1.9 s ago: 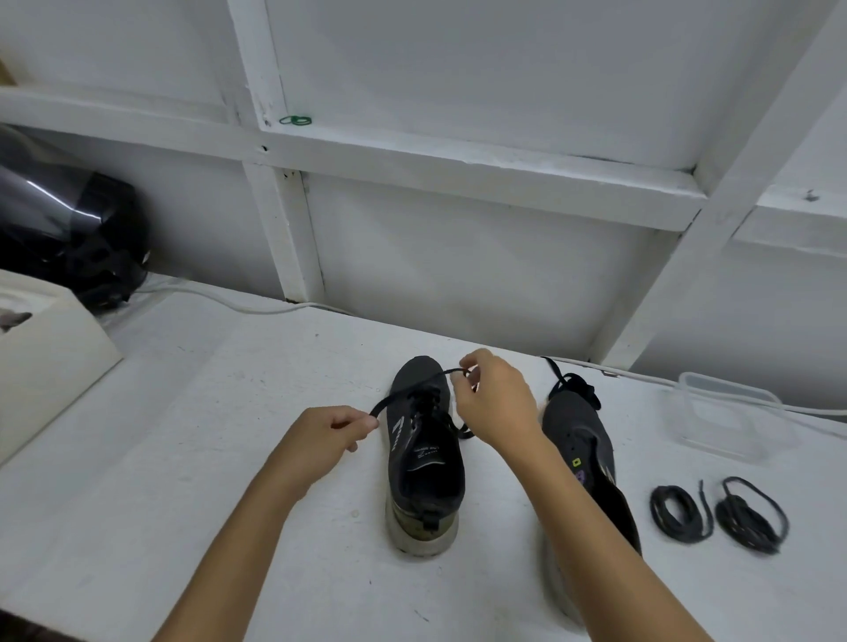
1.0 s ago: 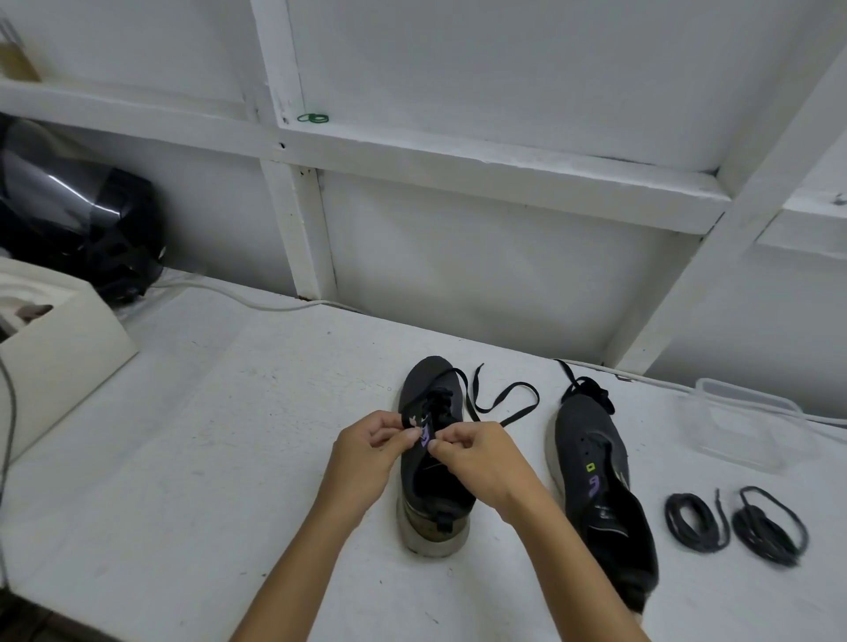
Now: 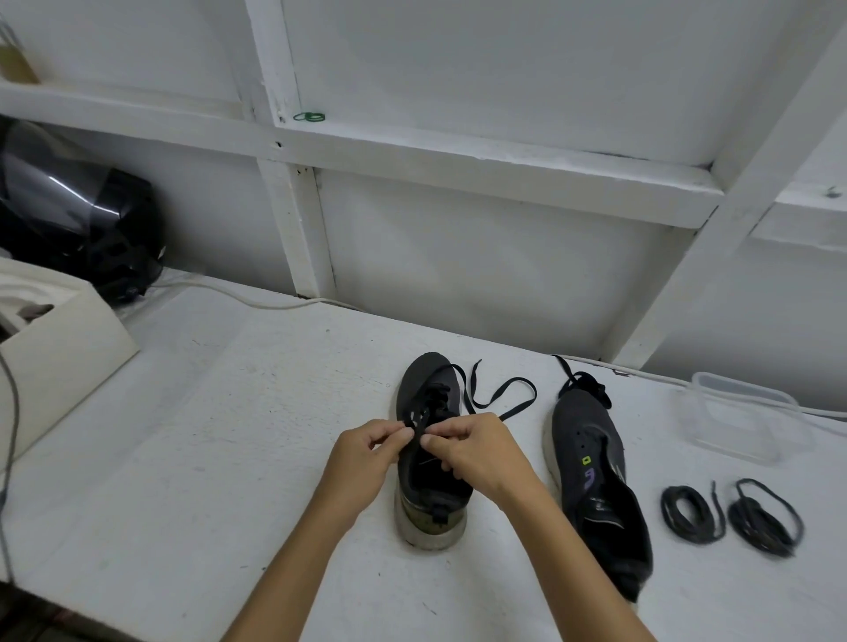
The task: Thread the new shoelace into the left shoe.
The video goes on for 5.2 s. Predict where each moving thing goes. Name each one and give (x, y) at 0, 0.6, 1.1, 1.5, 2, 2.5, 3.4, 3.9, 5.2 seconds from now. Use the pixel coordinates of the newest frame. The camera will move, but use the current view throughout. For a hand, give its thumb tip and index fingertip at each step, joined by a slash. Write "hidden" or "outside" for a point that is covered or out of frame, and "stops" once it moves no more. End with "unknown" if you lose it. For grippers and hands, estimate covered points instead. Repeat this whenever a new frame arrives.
flat black shoelace: (466, 397) (466, 398) (466, 398) (467, 398) (453, 400) (452, 393) (440, 414) (442, 414) (453, 422)
left hand: (408, 431)/(413, 428) (409, 444)/(418, 428) (410, 442)/(422, 432) (413, 441)/(412, 411) (413, 444)/(411, 417) (417, 440)/(420, 428) (416, 438)/(417, 415) (414, 436)/(416, 415) (416, 438)/(427, 415)
right hand: (420, 434)/(418, 434) (430, 437)/(431, 446) (429, 439)/(427, 444) (437, 449)/(441, 454) (454, 412)/(453, 423) (442, 431)/(437, 429) (438, 429)/(433, 428) (437, 434)/(438, 439) (462, 439)/(481, 454)

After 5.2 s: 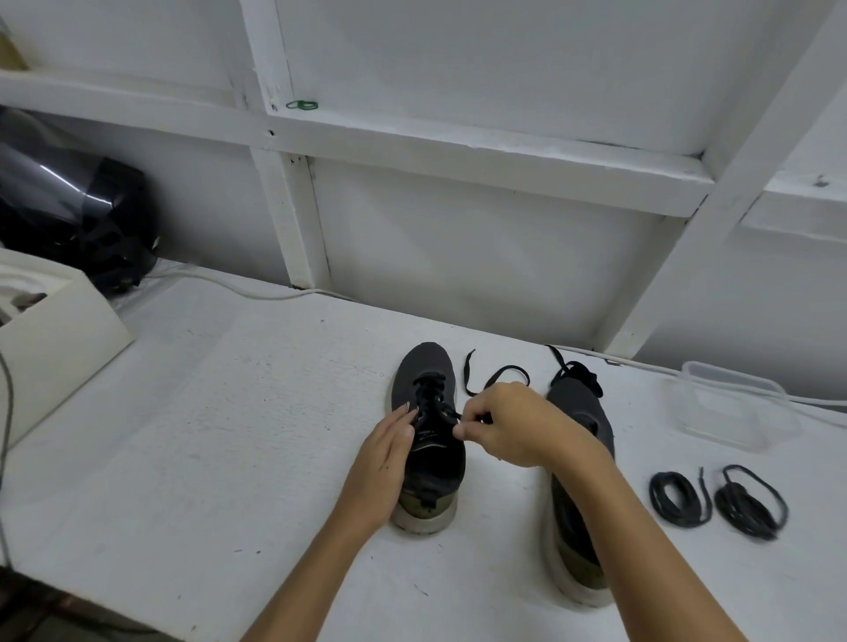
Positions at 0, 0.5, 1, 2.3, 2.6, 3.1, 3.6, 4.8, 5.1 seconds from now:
flat black shoelace: (445, 409) (437, 398) (424, 410) (464, 382) (428, 379) (425, 385) (432, 375) (429, 383) (431, 383)
left hand: (409, 424)/(419, 402) (434, 428)/(443, 402) (305, 384)/(307, 398) (469, 375)/(469, 382) (359, 352)/(359, 363) (334, 365)/(334, 370) (453, 416)/(442, 425) (446, 421)/(443, 418) (447, 420)/(443, 416)
right hand: (453, 425)/(472, 440) (428, 382)/(427, 389) (468, 411)/(463, 389) (488, 368)/(494, 387) (518, 380)/(513, 394) (524, 400)/(535, 419) (486, 387)/(479, 393) (460, 412)/(455, 407) (460, 415)/(451, 409)

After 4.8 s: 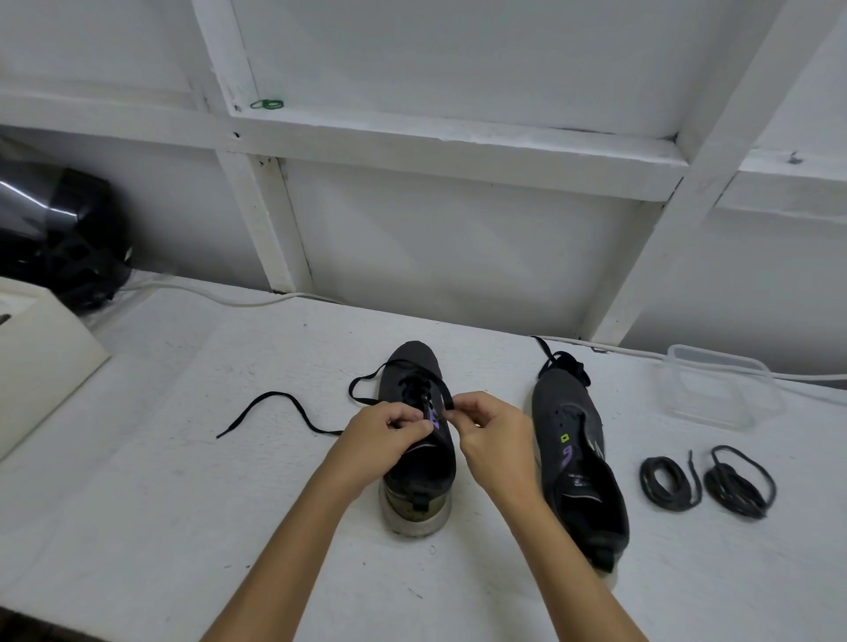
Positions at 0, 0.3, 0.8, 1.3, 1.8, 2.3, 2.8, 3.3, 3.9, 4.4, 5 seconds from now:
flat black shoelace: (413, 384) (415, 384) (419, 381) (418, 391) (412, 379) (397, 409) (420, 398) (395, 374) (414, 383) stops
left hand: (432, 421)/(429, 418) (433, 420)/(429, 416) (431, 422)/(433, 420) (410, 412)/(417, 419) (436, 425)/(437, 415) (345, 358)/(348, 373) (417, 392)/(416, 406) (357, 323)/(372, 333) (410, 420)/(412, 416) (399, 421)/(382, 443) (396, 389)/(403, 390)
right hand: (446, 411)/(440, 406) (446, 414)/(437, 408) (445, 419)/(435, 410) (449, 427)/(431, 419) (442, 423)/(432, 405) (449, 425)/(437, 407) (452, 424)/(427, 429) (440, 424)/(426, 396) (465, 375)/(457, 376) (488, 423)/(485, 402) (465, 409)/(464, 424)

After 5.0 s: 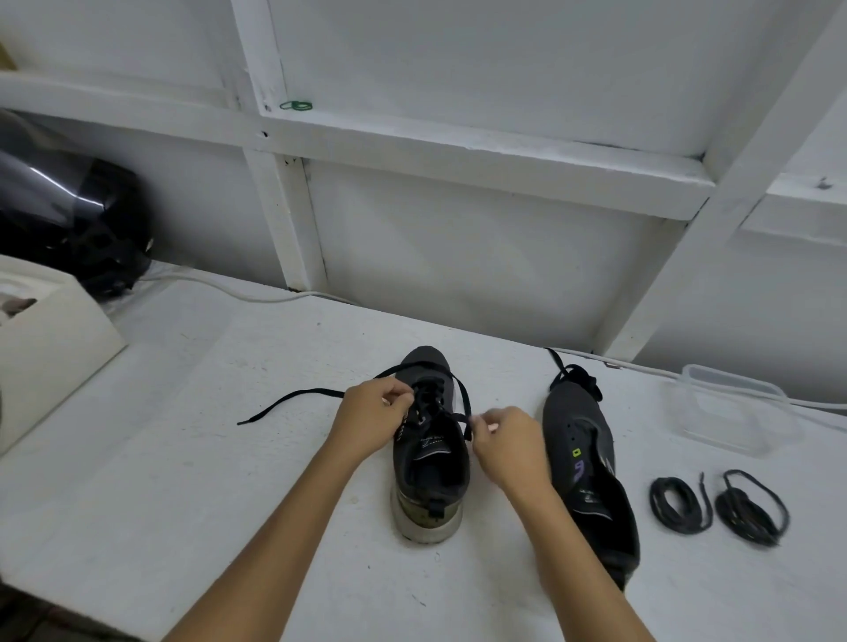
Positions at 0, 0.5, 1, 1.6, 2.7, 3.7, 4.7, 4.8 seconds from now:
left hand: (408, 394)/(415, 394) (417, 390)/(419, 393) (418, 385)/(418, 385) (407, 390)/(409, 391) (422, 404)/(423, 404) (415, 400)/(415, 410) (422, 412)/(416, 409) (423, 415)/(426, 416)
right hand: (476, 418)/(474, 432) (435, 385)/(438, 389) (445, 387)/(445, 385) (451, 388)/(446, 392) (433, 398)/(435, 403) (447, 393)/(451, 407) (451, 399)/(456, 398) (454, 406)/(450, 410)

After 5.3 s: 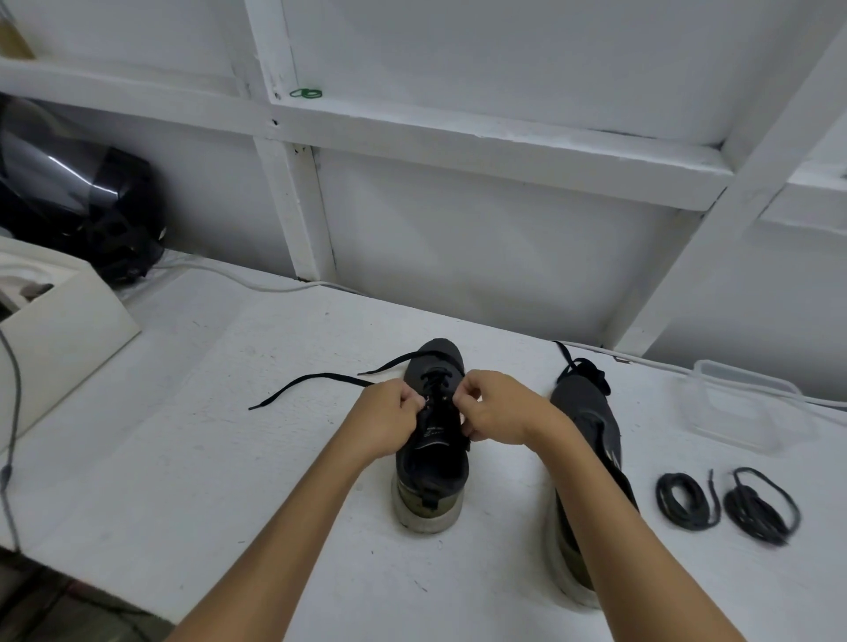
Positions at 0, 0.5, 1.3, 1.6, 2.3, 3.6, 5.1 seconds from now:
dark gray sneaker: (431, 437) (431, 439) (432, 438) (431, 438) (446, 452) stops
flat black shoelace: (437, 396) (439, 399) (436, 398) (435, 397) (447, 406) (462, 391) (469, 377)
left hand: (419, 395)/(421, 405) (429, 399)/(430, 406) (419, 428)/(411, 438) (421, 432)/(418, 443) (404, 395)/(400, 417) (448, 402)/(445, 387) (475, 403)/(459, 400)
right hand: (457, 395)/(458, 407) (452, 397)/(451, 405) (453, 431)/(460, 441) (463, 430)/(465, 444) (480, 426)/(480, 440) (487, 372)/(482, 369) (474, 368)/(464, 364)

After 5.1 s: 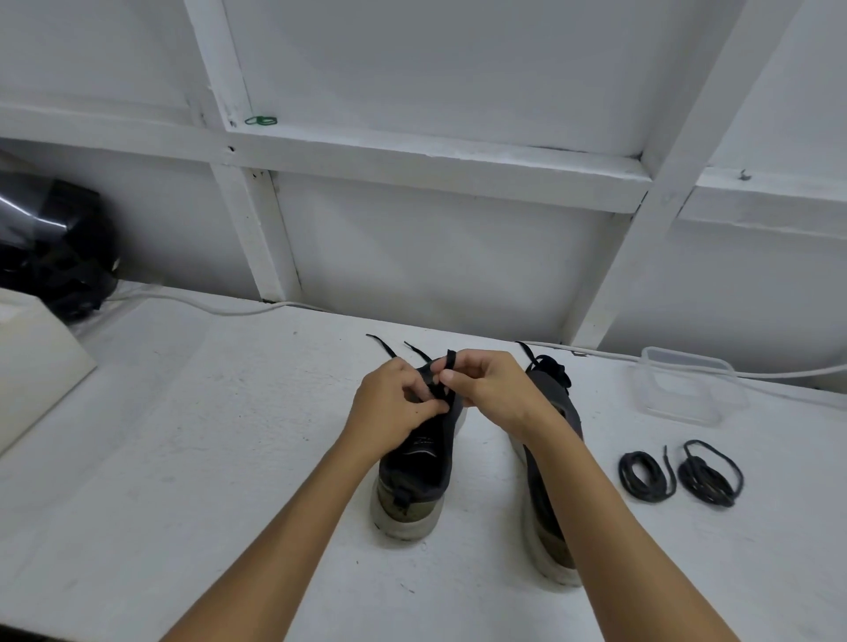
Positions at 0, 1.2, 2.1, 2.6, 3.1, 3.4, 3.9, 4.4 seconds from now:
flat black shoelace: (438, 379) (422, 399) (432, 417) (429, 421) (428, 413) (426, 402) (437, 403) (438, 402)
left hand: (446, 404)/(430, 402) (321, 365)/(333, 358) (404, 426)/(412, 423) (385, 432)/(403, 424) (373, 405)/(378, 388) (413, 388)/(408, 374) (424, 409)/(437, 399) (433, 408)/(437, 401)
right hand: (442, 370)/(432, 367) (476, 390)/(479, 389) (465, 426)/(462, 428) (488, 429)/(476, 428) (489, 409)/(472, 387) (438, 400)/(453, 381) (438, 403)/(439, 391) (442, 398)/(432, 392)

